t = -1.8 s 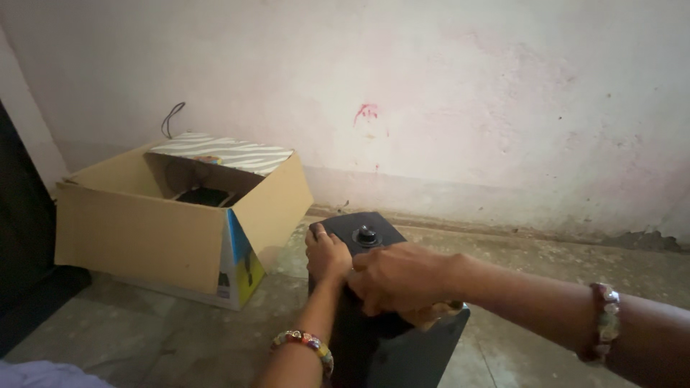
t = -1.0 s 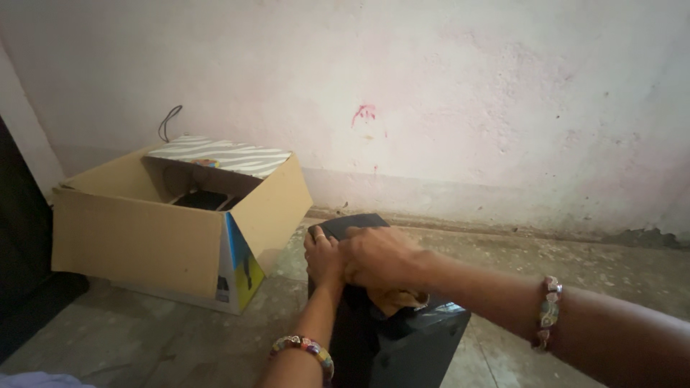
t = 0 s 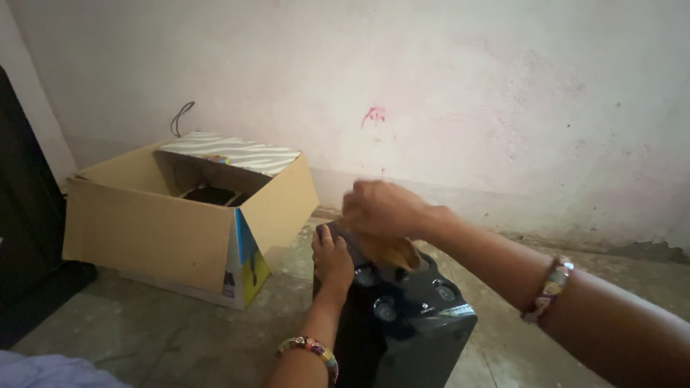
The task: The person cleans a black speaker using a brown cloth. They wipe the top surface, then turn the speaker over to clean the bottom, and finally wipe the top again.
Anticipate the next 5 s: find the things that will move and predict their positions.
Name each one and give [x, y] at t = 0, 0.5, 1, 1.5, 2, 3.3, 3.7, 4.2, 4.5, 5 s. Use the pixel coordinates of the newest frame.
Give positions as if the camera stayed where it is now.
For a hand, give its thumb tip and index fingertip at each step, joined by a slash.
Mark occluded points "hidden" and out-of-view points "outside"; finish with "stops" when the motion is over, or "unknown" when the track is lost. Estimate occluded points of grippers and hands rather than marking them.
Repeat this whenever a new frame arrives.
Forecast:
brown cloth: [383, 246] [321, 244] [317, 246] [347, 281] [332, 220] [409, 218] [437, 264] [480, 263] [495, 270] [505, 281]
black speaker: [390, 318] [390, 305] [390, 305] [390, 305] [390, 305] [438, 294] [439, 286] [447, 296] [454, 303] [461, 303]
left hand: [341, 238]/[323, 226] [301, 267]/[295, 267] [274, 233]/[280, 243] [292, 225]/[295, 238] [330, 179]/[344, 196] [429, 232]/[410, 211] [457, 301]/[451, 277] [481, 293]/[491, 276] [499, 297]/[509, 281] [507, 308]/[519, 294]
right hand: [344, 234]/[347, 224] [324, 259]/[313, 249] [323, 263]/[310, 237] [357, 281]/[338, 271] [348, 193]/[331, 190] [440, 221]/[442, 232] [480, 226]/[472, 246] [498, 267]/[484, 269] [511, 284]/[496, 282] [508, 289]/[487, 286]

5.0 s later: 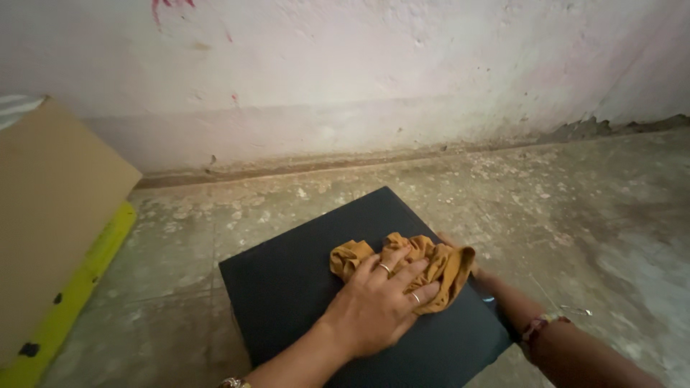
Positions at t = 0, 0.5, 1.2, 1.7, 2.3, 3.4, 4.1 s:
brown cloth: [414, 267] [416, 274] [406, 282] [393, 237] [302, 308] [358, 378] [392, 224]
black speaker: [361, 293] [360, 312] [368, 350] [357, 340] [366, 335] stops
left hand: [418, 316]/[435, 287] [418, 319]/[437, 290] [371, 283]/[369, 233] [270, 265]/[246, 238] [217, 242]/[237, 247] [288, 277]/[267, 250] [264, 278]/[230, 266]
right hand: [425, 244]/[401, 240] [446, 260]/[404, 252] [411, 230]/[400, 212] [369, 243]/[372, 217] [249, 343]/[241, 307] outside/[312, 372] [358, 220]/[373, 202]

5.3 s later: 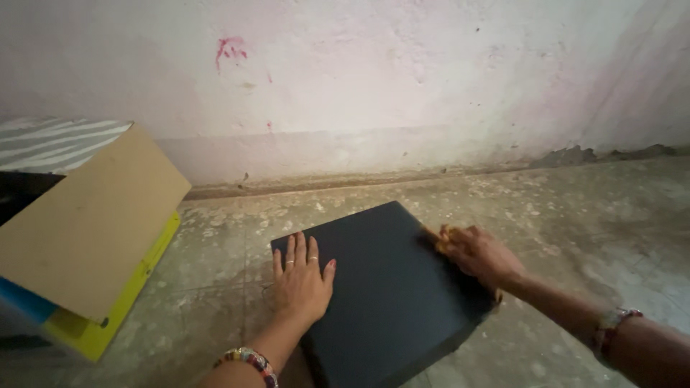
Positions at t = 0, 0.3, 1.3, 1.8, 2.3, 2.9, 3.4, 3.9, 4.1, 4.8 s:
brown cloth: [455, 246] [416, 247] [341, 228] [404, 217] [431, 257] [324, 373] [386, 272] [391, 246] [375, 236] [298, 273]
left hand: [333, 261]/[310, 237] [333, 262]/[312, 237] [325, 260]/[312, 237] [326, 260]/[312, 239] [324, 261]/[311, 238] [320, 262]/[308, 239] [320, 263]/[308, 241] [321, 267]/[309, 244] [308, 264]/[284, 238] [261, 248]/[270, 261]
right hand: [446, 250]/[450, 232] [407, 207]/[414, 194] [341, 242]/[344, 215] [405, 224]/[417, 203] [437, 279]/[446, 253] outside/[330, 360] [386, 265]/[383, 231] [379, 237]/[386, 212] [361, 224]/[374, 202] [302, 304]/[288, 272]

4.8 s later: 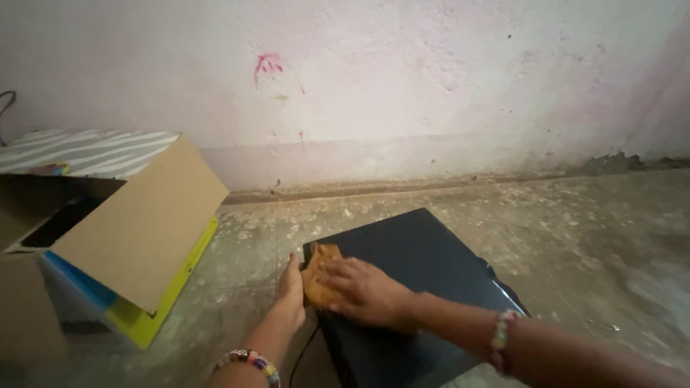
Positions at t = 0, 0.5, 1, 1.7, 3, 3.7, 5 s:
brown cloth: [328, 278] [394, 321] [470, 258] [352, 247] [394, 244] [442, 267] [487, 235]
left hand: [293, 253]/[301, 267] [321, 263]/[312, 271] [349, 268]/[328, 245] [350, 270]/[331, 250] [351, 271]/[331, 249] [352, 271]/[332, 249] [354, 272]/[338, 250]
right hand: [332, 307]/[318, 277] [421, 355]/[398, 317] [458, 235]/[463, 228] [362, 262]/[353, 239] [381, 269]/[368, 249] [429, 301]/[412, 276] [486, 197]/[484, 195]

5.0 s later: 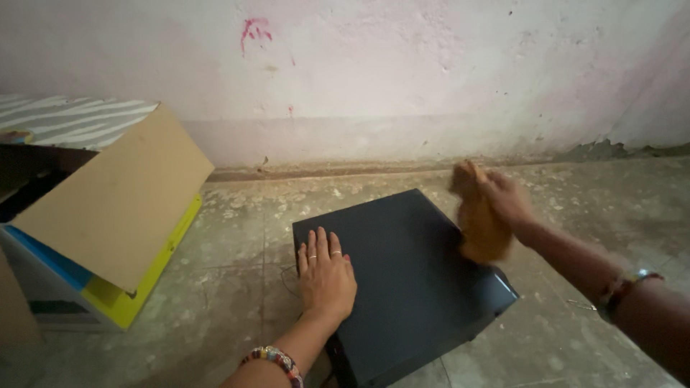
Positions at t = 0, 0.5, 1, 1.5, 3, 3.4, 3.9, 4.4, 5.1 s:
brown cloth: [481, 218] [433, 247] [378, 299] [453, 262] [351, 305] [423, 285] [442, 240] [371, 250] [374, 205]
left hand: [347, 255]/[330, 233] [348, 255]/[330, 234] [345, 256]/[328, 234] [348, 256]/[330, 234] [307, 236]/[289, 239] [350, 254]/[320, 228] [353, 256]/[326, 234] [341, 263]/[326, 235] [346, 258]/[329, 236]
right hand: [482, 180]/[479, 177] [413, 243]/[421, 214] [386, 333]/[371, 303] [444, 261]/[434, 245] [370, 340]/[340, 316] [439, 315]/[416, 288] [437, 230]/[436, 208] [378, 283]/[370, 254] [381, 220]/[375, 203]

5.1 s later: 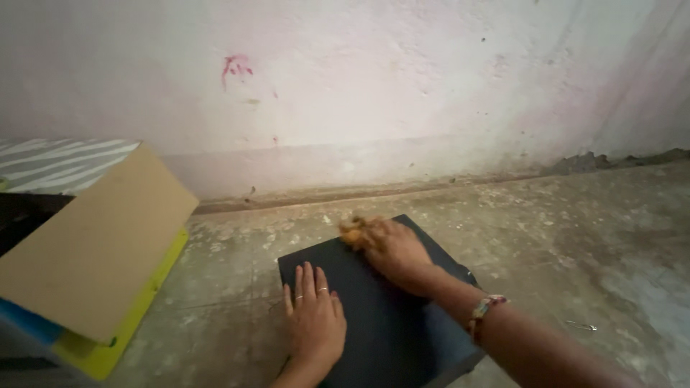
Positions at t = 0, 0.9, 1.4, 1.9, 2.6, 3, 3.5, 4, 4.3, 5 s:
brown cloth: [361, 235] [455, 276] [529, 291] [414, 271] [325, 258] [316, 307] [366, 360] [475, 277] [402, 294] [393, 325]
left hand: [333, 292]/[315, 269] [331, 291]/[312, 268] [330, 291]/[312, 265] [311, 286]/[280, 272] [282, 279]/[290, 279] [277, 268]/[286, 278] [332, 295]/[314, 265] [335, 304]/[319, 277] stops
right hand: [368, 250]/[362, 232] [456, 290]/[449, 263] [512, 285]/[508, 280] [418, 300]/[409, 265] [331, 282]/[330, 267] [312, 341]/[299, 314] outside/[365, 366] [477, 270]/[472, 251] [401, 284]/[405, 252] [421, 360]/[399, 322]

